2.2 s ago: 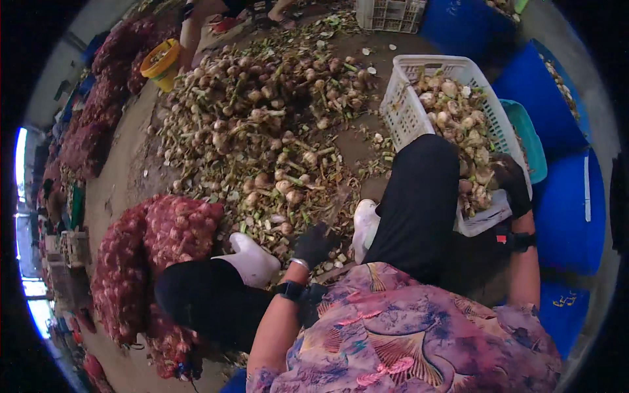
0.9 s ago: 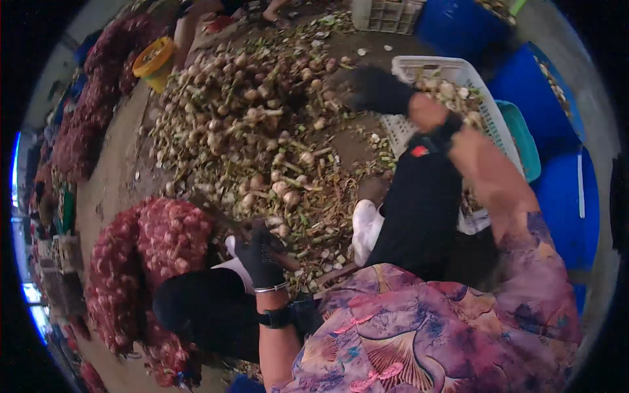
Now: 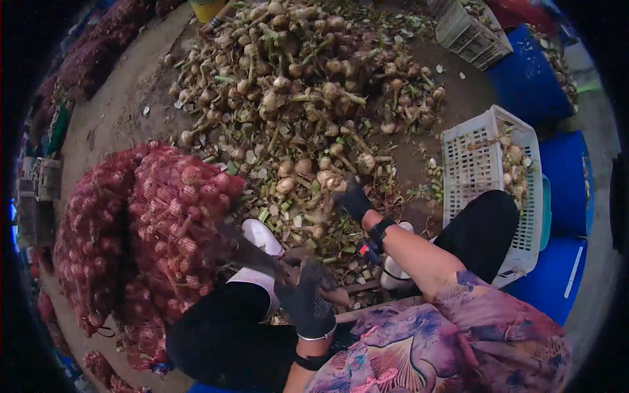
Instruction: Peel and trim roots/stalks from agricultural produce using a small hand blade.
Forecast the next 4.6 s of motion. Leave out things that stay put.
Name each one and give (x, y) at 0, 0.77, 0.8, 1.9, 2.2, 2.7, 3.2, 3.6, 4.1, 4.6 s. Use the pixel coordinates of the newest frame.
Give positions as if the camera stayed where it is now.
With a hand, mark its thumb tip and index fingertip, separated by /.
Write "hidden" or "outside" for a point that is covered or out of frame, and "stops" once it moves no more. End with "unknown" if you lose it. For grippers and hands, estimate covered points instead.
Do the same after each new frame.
wide-bladed trimming knife: (263, 261) (388, 245) (389, 244) (342, 218) (347, 219) (397, 242) (354, 221) (353, 222) (355, 220) (369, 217)
garlic bulb with stalk: (336, 183) (376, 224) (378, 225) (404, 220) (399, 229) (394, 229) (403, 237) (388, 240) (403, 242) (408, 221)
left hand: (310, 265)/(307, 262) (371, 271)/(361, 258) (373, 271)/(361, 254) (355, 242)/(342, 235) (371, 244)/(370, 245) (373, 260)/(362, 243) (376, 250)/(371, 244) (385, 256)/(374, 238) (384, 249)/(375, 242) (369, 246)/(361, 235)
right hand: (329, 196)/(341, 173) (385, 249)/(380, 230) (386, 251)/(381, 231) (400, 242)/(389, 217) (395, 246)/(384, 219) (398, 253)/(382, 240) (401, 259)/(386, 236) (386, 236)/(378, 204) (388, 230)/(375, 214) (404, 225)/(397, 207)

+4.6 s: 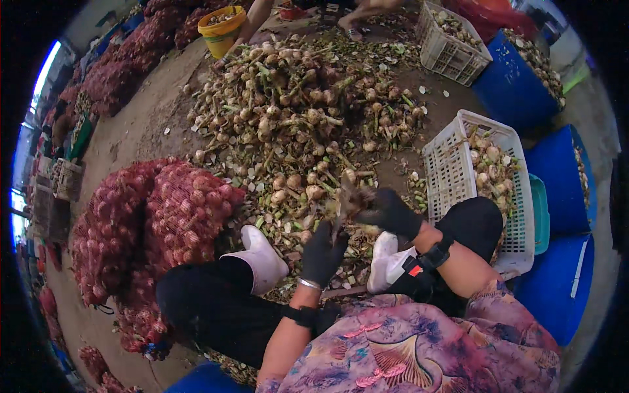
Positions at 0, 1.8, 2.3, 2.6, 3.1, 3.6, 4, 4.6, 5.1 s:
wide-bladed trimming knife: (341, 213) (325, 208) (354, 217) (362, 228) (335, 220) (308, 212) (333, 221) hidden hidden
garlic bulb with stalk: (349, 175) (332, 169) (336, 207) (347, 215) (366, 265) (378, 198) (389, 230) (461, 180) hidden
left hand: (341, 239)/(335, 229) (336, 232)/(324, 229) (339, 245)/(332, 236) (335, 249)/(331, 240) (306, 239)/(301, 231) (332, 240)/(328, 236) (353, 253)/(349, 247) (342, 253)/(339, 245) (342, 230)/(337, 228)
right hand: (363, 213)/(358, 198) (330, 188)/(321, 171) (345, 232)/(339, 200) (360, 246)/(354, 227) (370, 278)/(353, 243) (375, 222)/(367, 184) (386, 222)/(378, 210) (487, 149)/(468, 135) (488, 166)/(489, 152)

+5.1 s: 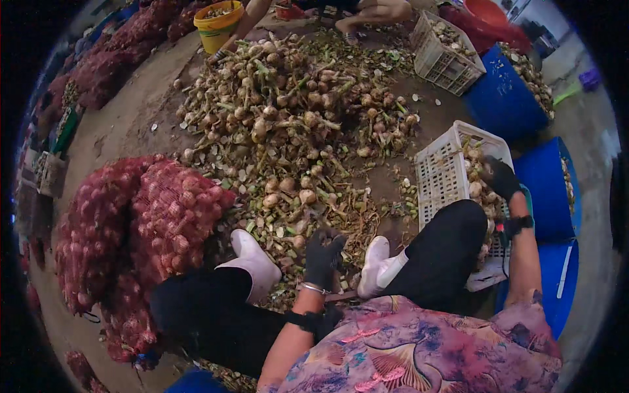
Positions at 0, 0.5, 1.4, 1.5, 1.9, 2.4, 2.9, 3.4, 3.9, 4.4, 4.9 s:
wide-bladed trimming knife: hidden hidden (323, 211) (331, 210) (363, 229) (368, 234) (321, 222) (353, 235) (324, 218) (286, 221) (291, 216)
garlic bulb with stalk: hidden (330, 151) (311, 192) (316, 203) (345, 221) (367, 241) (382, 226) (394, 257) (423, 235) (368, 261) (361, 228)
left hand: (343, 237)/(337, 234) (328, 238)/(321, 239) (331, 236)/(317, 232) (334, 237)/(317, 233) (343, 257)/(335, 246) (344, 249)/(339, 237) (340, 250)/(333, 243) (360, 262)/(352, 253) (347, 248)/(345, 247) (321, 239)/(327, 238) (328, 245)/(318, 235)
right hand: (482, 177)/(483, 164) (333, 157)/(340, 140) (318, 213)/(303, 187) (325, 229)/(310, 196) (359, 251)/(354, 224) (377, 277)/(367, 246) (389, 238)/(371, 207) (389, 248)/(378, 234) (439, 209)/(428, 200) (365, 245)/(347, 226) (353, 237)/(352, 219)

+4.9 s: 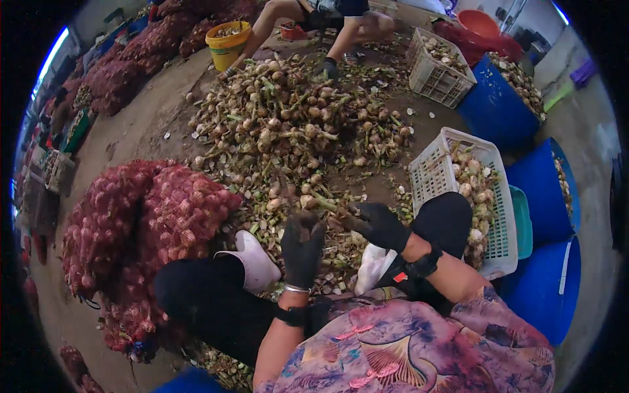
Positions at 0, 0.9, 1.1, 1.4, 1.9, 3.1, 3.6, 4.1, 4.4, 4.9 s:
wide-bladed trimming knife: (293, 204) (303, 224) (300, 218) (294, 219) (280, 218) (287, 215) (284, 215) (270, 223) (267, 229) (352, 214)
garlic bulb with stalk: (354, 218) (452, 176) hidden hidden hidden hidden hidden hidden hidden hidden
garlic bulb with stalk: (308, 201) (308, 201) (308, 201) (308, 201) (308, 201) (308, 201) (308, 201) (308, 201) (307, 205) (346, 152)
left hand: (325, 231)/(316, 222) (325, 235)/(318, 232) (318, 225)/(313, 224) (313, 224)/(308, 223) (311, 229)/(309, 225) (309, 226)/(305, 227) (306, 226)/(300, 227) (299, 229)/(293, 228) (299, 232)/(291, 231) (351, 237)/(336, 228)
right hand: (347, 224)/(346, 210) (448, 164)/(442, 155) (488, 177)/(493, 165) (395, 164)/(389, 146) (335, 216)/(337, 203) (529, 174)/(540, 160) (468, 166)/(468, 155) (313, 205)/(324, 188) (298, 211)/(322, 200) (348, 167)/(347, 158)

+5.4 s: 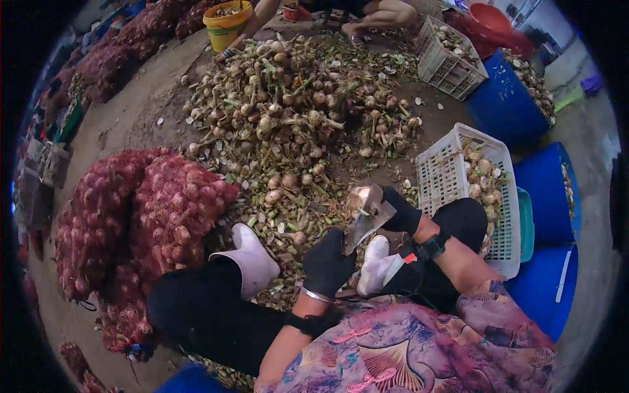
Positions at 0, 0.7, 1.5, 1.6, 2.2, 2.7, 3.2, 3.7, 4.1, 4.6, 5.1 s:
wide-bladed trimming knife: (364, 222) (371, 241) (318, 204) (321, 202) (340, 228) (350, 217) (306, 218) (247, 223) (204, 250) (219, 234) (299, 223)
garlic bulb with stalk: (360, 199) (366, 220) (377, 222) (374, 224) (362, 230) (375, 210) (492, 181) hidden hidden hidden hidden
small garlic bulb with stalk: (299, 238) (299, 238) (299, 238) (299, 238) (299, 238) (299, 238) (299, 238) (299, 238) (308, 236) (319, 233) (358, 192)
left hand: (354, 248)/(342, 235) (352, 261)/(344, 238) (339, 243)/(338, 234) (342, 242)/(342, 232) (357, 244)/(347, 224) (357, 244)/(348, 233) (334, 231)/(327, 232) (279, 226)/(276, 228) (248, 244)/(246, 241) (265, 233)/(262, 232) (315, 227)/(309, 223)
right hand: (366, 215)/(362, 201) (378, 243)/(374, 232) (371, 243)/(363, 209) (370, 244)/(362, 210) (370, 206)/(360, 210) (366, 228)/(362, 215) (495, 175)/(490, 160) (385, 181)/(376, 166) (299, 240)/(293, 232) (315, 229)/(318, 225) (356, 177)/(342, 183)

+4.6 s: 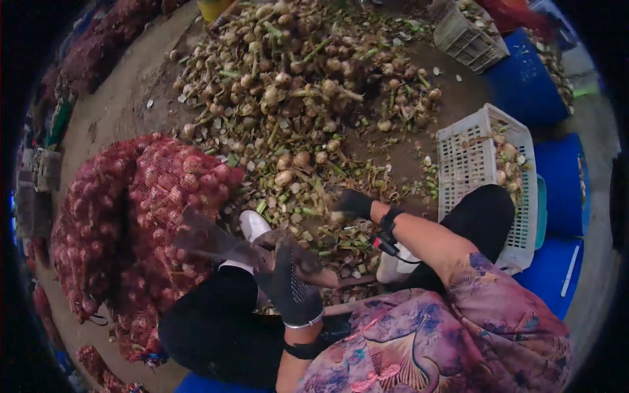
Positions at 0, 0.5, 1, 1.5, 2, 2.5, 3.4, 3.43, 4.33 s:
wide-bladed trimming knife: (231, 249) (327, 225) (386, 208) (346, 195) (390, 215) (406, 219) (347, 195) stops
small garlic bulb with stalk: (336, 216) (397, 188) (411, 208) (430, 185) (425, 208) (405, 196) (418, 209) (409, 209) (398, 215)
left hand: (288, 243)/(283, 241) (345, 229)/(338, 224) (384, 240)/(369, 227) (369, 225)/(365, 226) (398, 242)/(384, 235) (393, 250)/(381, 234) (377, 228)/(372, 224) (378, 229)/(372, 224) (385, 235)/(379, 227)
right hand: (333, 212)/(335, 207) (392, 168)/(374, 172) (400, 222)/(396, 203) (427, 195)/(420, 171) (413, 214)/(399, 192) (405, 212)/(396, 198) (419, 179)/(402, 182) (415, 179)/(399, 181) (404, 213)/(393, 190)

